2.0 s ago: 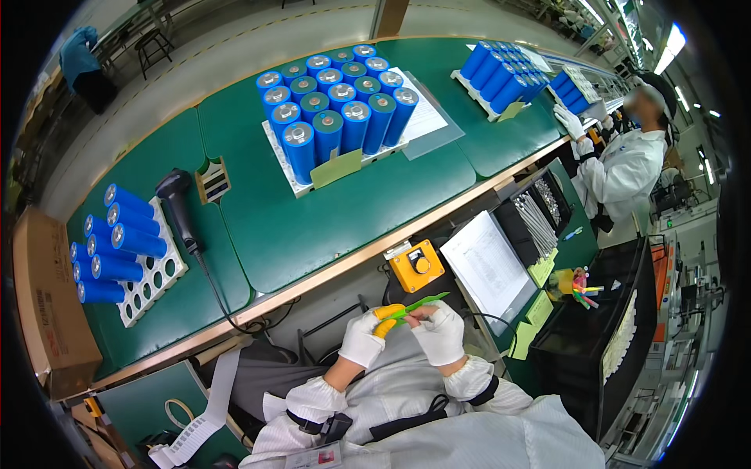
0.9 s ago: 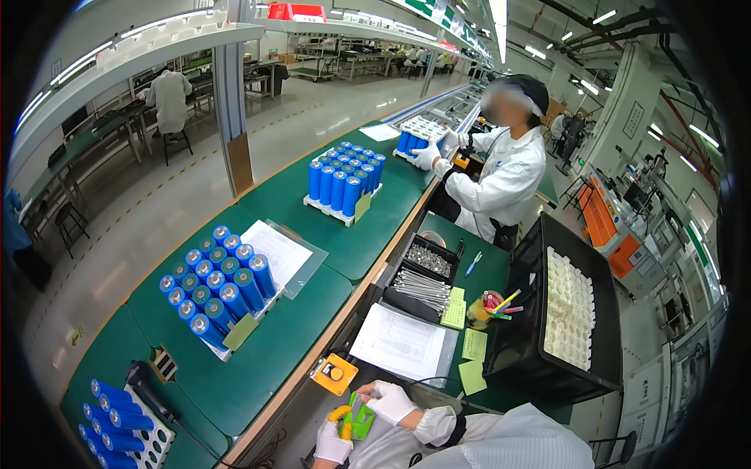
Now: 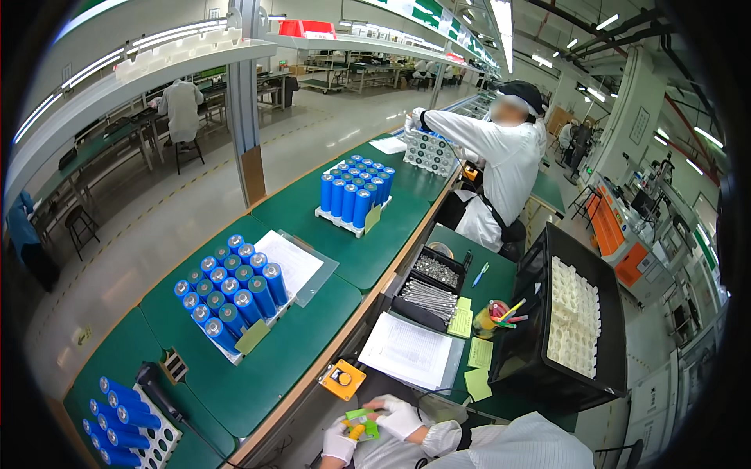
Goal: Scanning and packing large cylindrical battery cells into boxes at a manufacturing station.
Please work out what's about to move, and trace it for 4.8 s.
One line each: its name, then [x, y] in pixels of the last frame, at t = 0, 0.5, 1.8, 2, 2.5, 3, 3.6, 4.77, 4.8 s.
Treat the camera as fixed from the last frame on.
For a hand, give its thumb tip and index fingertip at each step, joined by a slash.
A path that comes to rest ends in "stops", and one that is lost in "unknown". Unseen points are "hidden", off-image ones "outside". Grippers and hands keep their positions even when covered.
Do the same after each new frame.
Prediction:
small bright green packet: [364, 422] [366, 416] [364, 414] [370, 410] [459, 318] [473, 297] stops
small white wrapped strip: hidden hidden hidden hidden [368, 430] [362, 432] [351, 434] [363, 423] [363, 422]
left hand: [364, 428]/[360, 421] [364, 428]/[361, 425] [358, 421]/[357, 415] [360, 419]/[360, 415] [365, 422]/[368, 419] [365, 426]/[360, 423] [342, 427]/[350, 424] [360, 423]/[361, 423] [361, 423]/[362, 423]
right hand: [367, 420]/[363, 412] [378, 416]/[382, 415] [368, 425]/[380, 422] [371, 418]/[382, 415] [472, 323]/[463, 323] [383, 410]/[383, 397] [370, 426]/[366, 424] stops

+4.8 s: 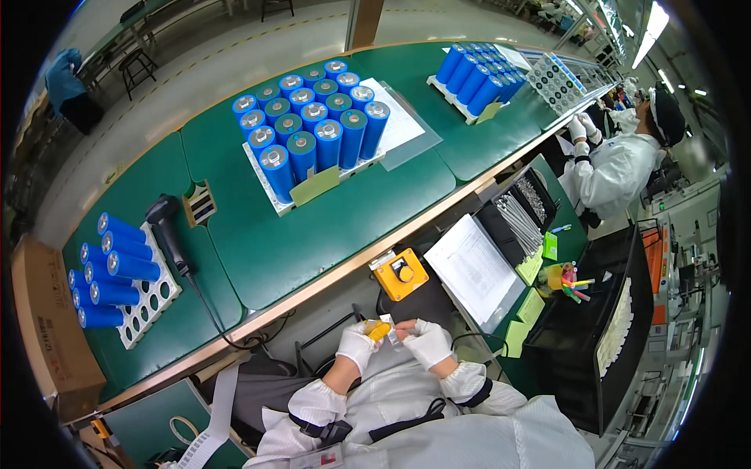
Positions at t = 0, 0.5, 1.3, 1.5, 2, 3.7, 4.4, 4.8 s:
small white wrapped strip: [388, 328] [395, 327] [386, 324] [386, 323] [384, 334] hidden [358, 348] [354, 340]
left hand: [385, 328]/[386, 328] [398, 328]/[391, 321] [382, 325]/[380, 325] [375, 321]/[369, 318] [368, 326]/[368, 318] [375, 324]/[377, 337] [355, 326]/[363, 340] [348, 327]/[348, 336]
right hand: [397, 334]/[396, 330] [401, 332]/[406, 325] [396, 331]/[401, 323] [399, 328]/[403, 322] [417, 348]/[421, 337] [442, 408]/[447, 398] [362, 341]/[353, 323] [372, 326]/[375, 322]

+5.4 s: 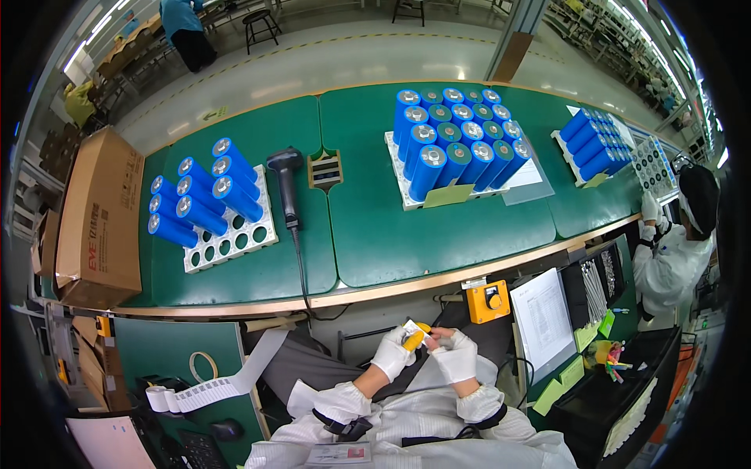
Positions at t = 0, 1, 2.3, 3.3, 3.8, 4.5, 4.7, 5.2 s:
left hand: [419, 335]/[425, 329] [429, 324]/[428, 324] [395, 329]/[398, 327] [383, 326]/[396, 335] [416, 337]/[426, 350] [486, 394]/[490, 392] [491, 388]/[493, 384] [481, 399]/[479, 395]
right hand: [426, 342]/[431, 334] [440, 330]/[437, 320] [420, 335]/[420, 332] outside [440, 389]/[454, 363] [487, 416]/[490, 409] [500, 419]/[504, 415] [501, 407]/[504, 401]

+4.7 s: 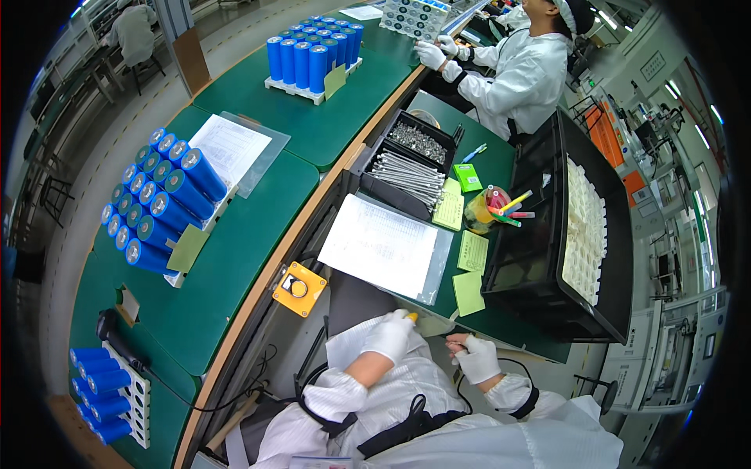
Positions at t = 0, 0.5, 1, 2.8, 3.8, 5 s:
left hand: [411, 330]/[412, 324] [415, 344]/[411, 342] [409, 344]/[408, 339] [227, 370]/[225, 370] [171, 405]/[153, 402] [149, 368]/[143, 375]
right hand: [446, 347]/[447, 341] [436, 338]/[432, 331] [415, 329]/[417, 330] [446, 205]/[445, 196] unknown

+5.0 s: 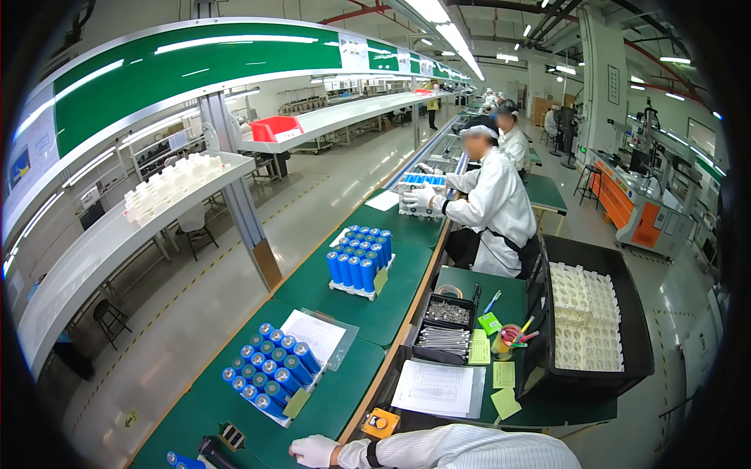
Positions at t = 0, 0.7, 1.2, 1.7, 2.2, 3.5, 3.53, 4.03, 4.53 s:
left hand: outside outside outside outside outside [382, 432]/[375, 429] [380, 432]/[376, 428] [394, 445]/[392, 435] outside
right hand: [300, 457]/[297, 453] [282, 454]/[282, 453] [284, 452]/[282, 448] [292, 433]/[288, 434] [272, 398]/[264, 404] [266, 420]/[269, 420] [266, 423]/[270, 423] [298, 448]/[300, 445] [306, 447]/[308, 447]

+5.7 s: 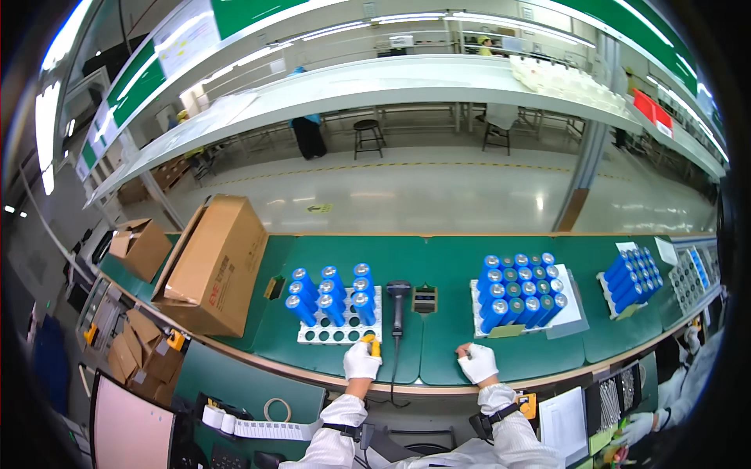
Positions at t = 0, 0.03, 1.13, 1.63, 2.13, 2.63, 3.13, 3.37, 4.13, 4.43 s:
left hand: [376, 349]/[370, 347] [375, 349]/[370, 346] [364, 345]/[363, 341] [359, 341]/[359, 337] [358, 343]/[359, 336] [366, 344]/[363, 338] stops

